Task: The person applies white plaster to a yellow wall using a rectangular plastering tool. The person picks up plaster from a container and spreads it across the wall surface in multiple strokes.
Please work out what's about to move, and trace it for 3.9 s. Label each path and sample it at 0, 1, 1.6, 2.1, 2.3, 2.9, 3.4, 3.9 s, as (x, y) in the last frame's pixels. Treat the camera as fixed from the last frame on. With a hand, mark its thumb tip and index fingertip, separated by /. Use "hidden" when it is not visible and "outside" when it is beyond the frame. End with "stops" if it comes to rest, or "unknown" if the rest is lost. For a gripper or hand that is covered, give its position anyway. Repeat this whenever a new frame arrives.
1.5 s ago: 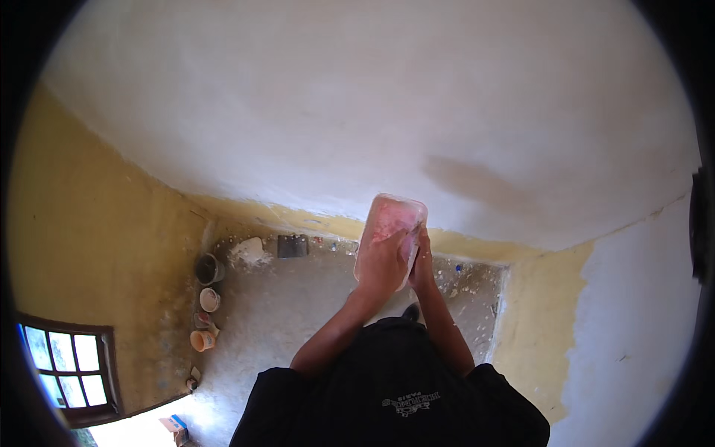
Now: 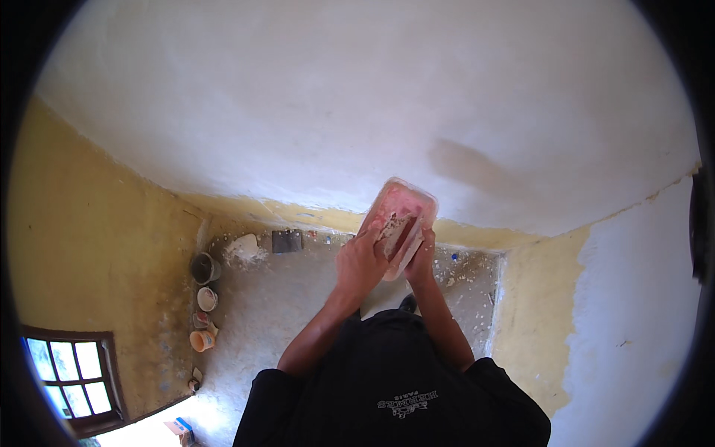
pink plastic container: (397, 227) (388, 237) (412, 242) (430, 250) (427, 258) (445, 249) stops
red plaster scraper: (394, 237) (386, 247) (385, 235) outside hidden hidden outside outside
left hand: (377, 242)/(377, 229) (374, 244)/(381, 242) (365, 243)/(372, 236) outside unknown
right hand: (422, 224)/(411, 211) (413, 216)/(406, 215) (441, 229)/(429, 224) (462, 243)/(446, 234) (459, 248)/(442, 240) (478, 243)/(461, 233) stops

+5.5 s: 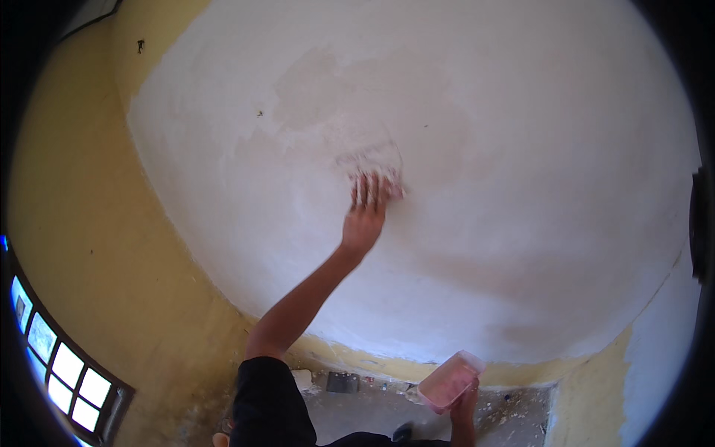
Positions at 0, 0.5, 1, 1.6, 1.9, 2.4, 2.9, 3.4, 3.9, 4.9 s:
pink plastic container: (451, 381) (461, 377) (469, 378) (474, 378) (481, 376) (476, 375) (459, 346) (442, 353) (452, 358) (456, 362)
red plaster scraper: (372, 170) (363, 57) (386, 243) (410, 179) (431, 235) (440, 239) (438, 333) (447, 339) (460, 356) (456, 363)
left hand: (376, 204)/(380, 179) (347, 96)/(366, 62) (376, 269)/(388, 249) (412, 212)/(419, 188) (420, 267)/(436, 243) (440, 270)/(447, 248) (427, 343)/(428, 334) (452, 356)/(454, 341) (451, 361)/(454, 353) (445, 369)/(450, 362)
right hand: (477, 377)/(468, 371) (486, 371)/(475, 365) (495, 370)/(484, 365) (500, 369)/(488, 365) (506, 367)/(493, 363) (504, 367)/(492, 361) (486, 335)/(473, 332) (468, 347)/(462, 340) (478, 348)/(463, 343) (478, 350)/(466, 345)

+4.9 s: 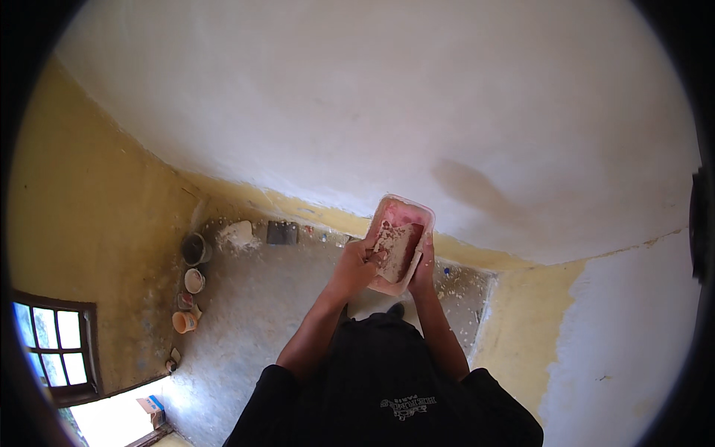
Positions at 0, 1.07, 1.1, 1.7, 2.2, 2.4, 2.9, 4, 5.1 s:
pink plastic container: (397, 244) (414, 234) (413, 233) (390, 237) (392, 245) (396, 249) (428, 257) (428, 247) (415, 240)
red plaster scraper: (398, 249) (385, 252) (385, 253) (389, 270) (384, 251) (382, 248) (379, 182) outside (371, 29)
left hand: (382, 255)/(390, 246) (375, 247)/(377, 243) (374, 247)/(375, 244) (378, 255)/(387, 252) (371, 236)/(376, 227) (364, 236)/(371, 226) (352, 188)/(352, 164) outside (354, 72)/(374, 38)
right hand: (425, 235)/(412, 224) (435, 233)/(440, 212) (435, 232)/(441, 211) (407, 234)/(420, 214) (419, 237)/(425, 218) (424, 242)/(428, 222) (460, 249)/(456, 238) (458, 239)/(446, 230) (441, 228)/(426, 219)

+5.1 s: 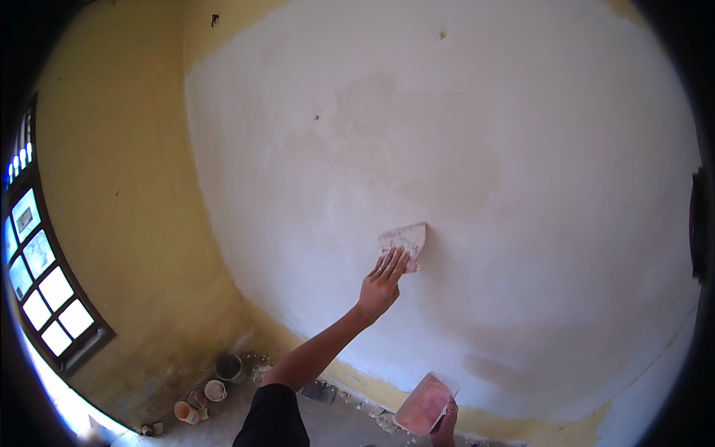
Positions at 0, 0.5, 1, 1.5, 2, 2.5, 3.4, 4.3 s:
pink plastic container: (426, 405) (406, 404) (392, 406) (401, 402) stops
red plaster scraper: (403, 245) (342, 112) (378, 222) (370, 228) (326, 132) (414, 243) (344, 114) (343, 187)
left hand: (391, 274)/(404, 252) (333, 142)/(340, 117) (355, 248)/(374, 227) (356, 256)/(371, 235) (332, 158)/(331, 142) (397, 271)/(412, 248) (320, 146)/(338, 121) (331, 215)/(341, 196)
right hand: (450, 396)/(438, 389) (427, 396)/(419, 388) (418, 404)/(411, 395) (426, 402)/(419, 393) (424, 401)/(416, 393) (431, 401)/(425, 394) (423, 399)/(419, 393) (425, 399)/(419, 392)

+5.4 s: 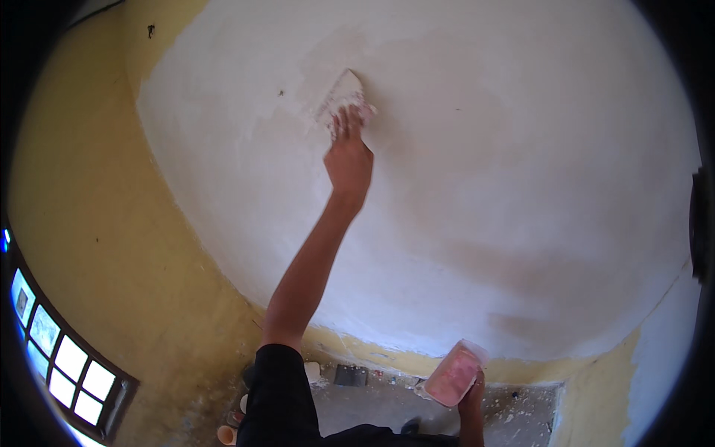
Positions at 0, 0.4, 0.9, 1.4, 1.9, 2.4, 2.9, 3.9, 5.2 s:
pink plastic container: (456, 373) (454, 373) (454, 374) (457, 373) (453, 379) (409, 380) (297, 392) (251, 366) (287, 381)
red plaster scraper: (346, 101) (429, 224) (406, 212) (303, 116) (438, 283) (386, 383) (296, 400) (257, 383) (288, 389)
left hand: (351, 139)/(352, 108) (421, 253)/(429, 228) (405, 245)/(412, 221) (315, 151)/(309, 130) (425, 306)/(425, 290) (373, 382)/(369, 380) (291, 401)/(288, 399) (254, 386)/(253, 389) (285, 394)/(286, 395)
right hand: (481, 369)/(471, 361) (480, 369)/(472, 362) (480, 370)/(472, 362) (485, 369)/(475, 361) (481, 375)/(468, 365) (432, 372)/(422, 368) (330, 388)/(329, 383) (274, 374)/(274, 371) (296, 382)/(302, 383)

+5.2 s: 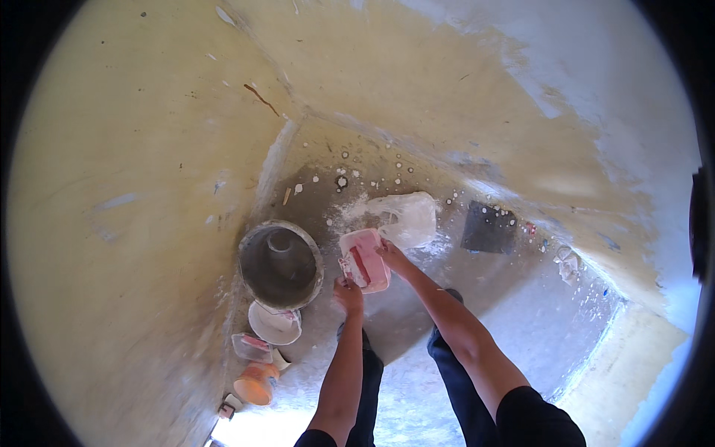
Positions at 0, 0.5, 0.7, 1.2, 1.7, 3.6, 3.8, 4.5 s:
plastic bag of white plaster powder: (404, 219) (409, 218) (405, 219) (411, 221) (419, 241) (395, 267) stops
left hand: (348, 278)/(347, 278) (358, 277)/(357, 278) (356, 278)/(351, 280) (395, 237)/(398, 247) (417, 269)/(410, 256) (377, 287)/(379, 283) stops
right hand: (372, 246)/(375, 238) (384, 210)/(390, 195) (397, 217)/(398, 205) (429, 222)/(428, 218) (466, 222)/(455, 224) (409, 252)/(413, 246) stops

